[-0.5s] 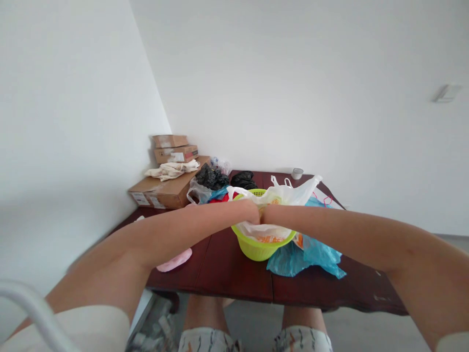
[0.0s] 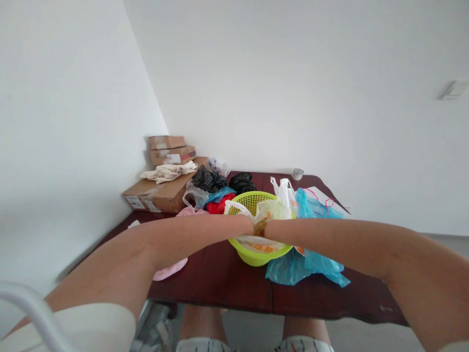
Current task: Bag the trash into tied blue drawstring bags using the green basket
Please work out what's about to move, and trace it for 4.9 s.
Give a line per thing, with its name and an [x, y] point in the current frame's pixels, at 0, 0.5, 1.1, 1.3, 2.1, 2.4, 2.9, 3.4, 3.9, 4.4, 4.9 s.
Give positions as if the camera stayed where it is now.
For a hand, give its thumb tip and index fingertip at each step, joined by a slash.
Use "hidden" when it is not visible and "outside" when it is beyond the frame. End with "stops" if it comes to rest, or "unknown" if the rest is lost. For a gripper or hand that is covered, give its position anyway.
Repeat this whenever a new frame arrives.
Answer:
white plastic bag with orange print: hidden [259, 219] [262, 220] [260, 229] [257, 223] [256, 224] [257, 224] [256, 224] [258, 214] stops

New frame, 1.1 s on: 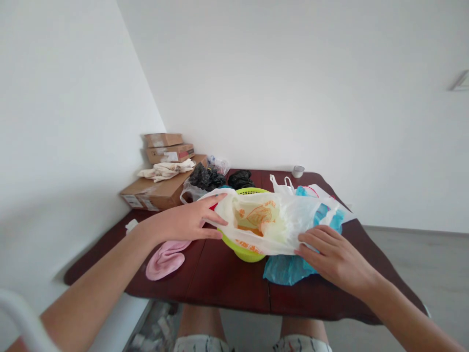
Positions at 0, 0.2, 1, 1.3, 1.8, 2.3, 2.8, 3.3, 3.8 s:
white plastic bag with orange print: [258, 220] [256, 229] [254, 223] [252, 224] [254, 224] [253, 224] [255, 213] [258, 207] [258, 209]
left hand: [220, 233]/[225, 225] [216, 226]/[212, 239] [212, 236]/[210, 248] [214, 234]/[217, 235] [219, 239]/[222, 243] [213, 241]/[219, 243] [237, 203]/[242, 198] [244, 194]/[243, 188] [237, 194]/[239, 188]
right hand: [303, 249]/[298, 255] [294, 257]/[294, 262] [285, 248]/[275, 248] [284, 255]/[274, 255] [277, 254]/[270, 256] [282, 252]/[278, 256] [271, 209]/[274, 204] [266, 193]/[275, 191] unknown

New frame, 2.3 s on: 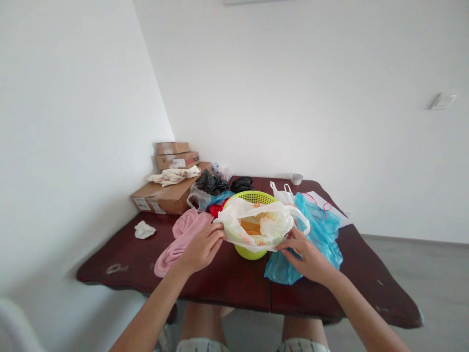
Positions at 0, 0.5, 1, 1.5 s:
white plastic bag with orange print: [256, 224] [258, 214] stops
left hand: [220, 238]/[225, 240] [242, 205]/[246, 200] [247, 198]/[246, 193] [241, 198]/[243, 192]
right hand: [283, 249]/[279, 252] [272, 211]/[274, 207] [267, 198]/[275, 196] unknown

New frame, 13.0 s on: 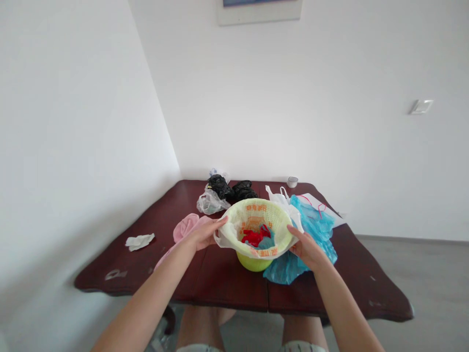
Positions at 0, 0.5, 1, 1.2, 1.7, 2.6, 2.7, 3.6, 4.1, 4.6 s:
left hand: [231, 219]/[229, 229] [231, 212]/[226, 209] [238, 202]/[235, 203] [239, 196]/[241, 202] [249, 209]/[253, 202] [264, 199]/[264, 200] [267, 206]/[263, 200] [261, 195]/[263, 202] [259, 193]/[258, 202] [255, 190]/[258, 197]
right hand: [286, 225]/[285, 229] [290, 225]/[292, 228] [276, 208]/[276, 204] [274, 206]/[273, 199] [271, 221]/[272, 209] [267, 196]/[262, 198] [266, 196]/[263, 200] [259, 201]/[256, 192] [261, 198]/[259, 200] [257, 201]/[258, 200]

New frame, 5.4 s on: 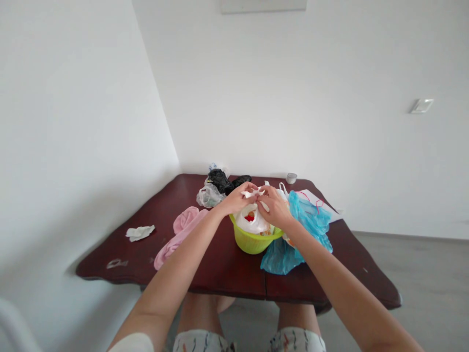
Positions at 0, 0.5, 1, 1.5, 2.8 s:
white plastic bag with orange print: [254, 217] [256, 218] [254, 215] [257, 206] [253, 215]
left hand: [260, 195]/[257, 191] [252, 198]/[255, 199] [251, 198]/[254, 194] [230, 200]/[223, 210] [244, 213]/[244, 206]
right hand: [259, 203]/[255, 201] [260, 200]/[256, 195] [255, 192]/[259, 200] [290, 190]/[295, 201] [251, 218]/[248, 209]

